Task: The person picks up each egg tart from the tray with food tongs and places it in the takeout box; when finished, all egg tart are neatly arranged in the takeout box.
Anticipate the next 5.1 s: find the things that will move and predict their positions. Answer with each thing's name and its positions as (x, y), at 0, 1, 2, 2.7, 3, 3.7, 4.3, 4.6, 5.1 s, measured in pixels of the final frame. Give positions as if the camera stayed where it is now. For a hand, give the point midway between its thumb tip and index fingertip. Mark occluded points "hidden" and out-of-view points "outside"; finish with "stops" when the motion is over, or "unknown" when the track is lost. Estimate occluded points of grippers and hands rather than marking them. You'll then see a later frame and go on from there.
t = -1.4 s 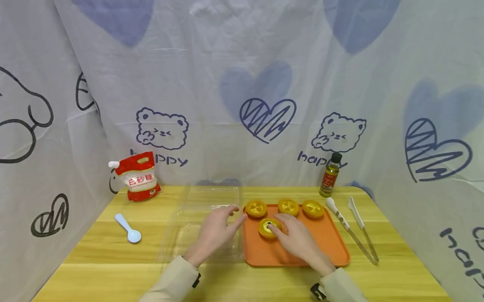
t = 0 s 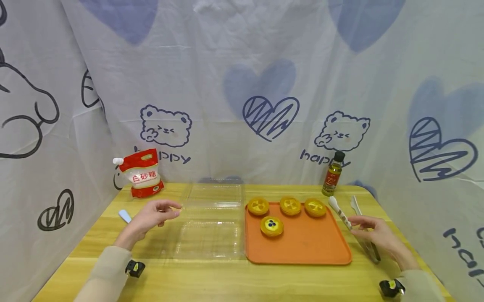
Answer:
white-tipped metal food tongs: (358, 226) (358, 229) (362, 217) (355, 219) (354, 220) (349, 221) (350, 220) (351, 216) (344, 213)
egg tart with yellow fruit: (315, 208) (315, 208) (315, 208) (315, 208) (315, 208) (315, 207) (316, 207) (317, 200) (309, 197)
right hand: (342, 221) (352, 234) (358, 220) (356, 219) (353, 219) (347, 221) (348, 220) (349, 215) (343, 211)

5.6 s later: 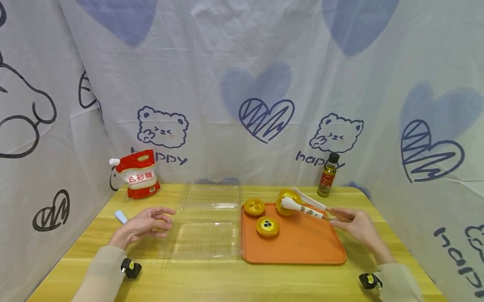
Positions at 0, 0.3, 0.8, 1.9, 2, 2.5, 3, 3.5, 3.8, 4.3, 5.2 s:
white-tipped metal food tongs: (324, 212) (315, 212) (298, 214) (261, 215) (258, 216) (239, 221) (232, 224) (229, 225) (227, 225) (223, 223) (221, 223)
egg tart with yellow fruit: (290, 198) (281, 198) (263, 202) (226, 208) (223, 209) (205, 219) (198, 223) (195, 225) (193, 225) (190, 224) (188, 225)
right hand: (324, 211) (316, 211) (300, 212) (264, 213) (262, 214) (245, 219) (238, 220) (234, 221) (232, 222) (228, 220) (226, 220)

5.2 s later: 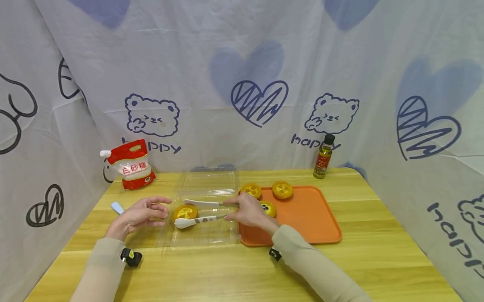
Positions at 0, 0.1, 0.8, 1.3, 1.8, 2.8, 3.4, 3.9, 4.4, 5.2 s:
white-tipped metal food tongs: (218, 211) (218, 210) (220, 210) (224, 208) (237, 205) (284, 202) (296, 202) (302, 205) (301, 209) (298, 205)
right hand: (222, 208) (223, 207) (225, 206) (229, 205) (243, 202) (286, 199) (299, 200) stops

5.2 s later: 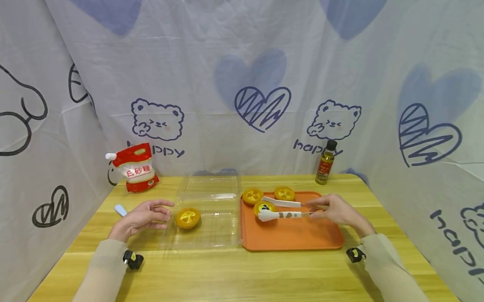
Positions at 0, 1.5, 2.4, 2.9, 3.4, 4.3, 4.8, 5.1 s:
white-tipped metal food tongs: (300, 210) (270, 210) (252, 214) (240, 221) (233, 224) (242, 221) (235, 224) (232, 223)
egg tart with blueberries: (265, 211) (233, 213) (216, 219) (205, 230) (199, 235) (200, 235) (192, 237) (189, 237)
right hand: (302, 208) (274, 207) (256, 210) (245, 215) (238, 220) (247, 214) (240, 218) (238, 217)

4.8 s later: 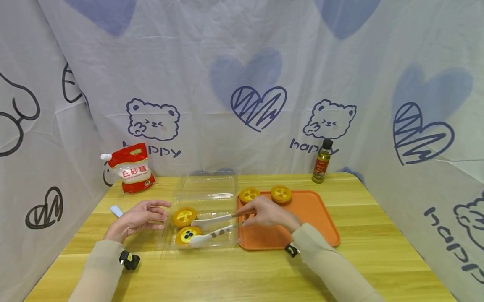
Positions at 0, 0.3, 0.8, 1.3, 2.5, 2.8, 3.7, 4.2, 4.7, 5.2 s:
white-tipped metal food tongs: (231, 223) (229, 223) (230, 222) (240, 216) (270, 209) (280, 208) (306, 202) (314, 200) stops
right hand: (237, 217) (235, 217) (236, 216) (245, 211) (274, 206) (283, 205) (307, 202) (315, 200) stops

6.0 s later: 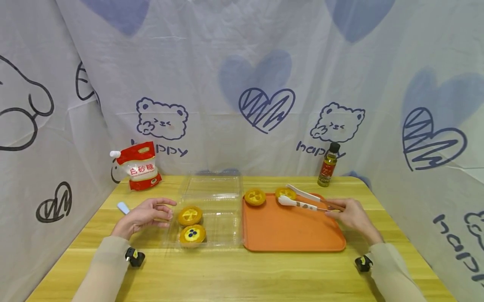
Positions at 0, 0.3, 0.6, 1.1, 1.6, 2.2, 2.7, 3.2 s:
white-tipped metal food tongs: (318, 204) (314, 203) (311, 201) (306, 200) (300, 199) (285, 200) (274, 202) (264, 205)
egg tart with yellow fruit: (285, 196) (282, 194) (278, 193) (273, 191) (264, 190) (250, 195) (239, 197) (227, 202)
right hand: (319, 203) (316, 202) (313, 201) (308, 200) (302, 199) (289, 199) (278, 201) (268, 203)

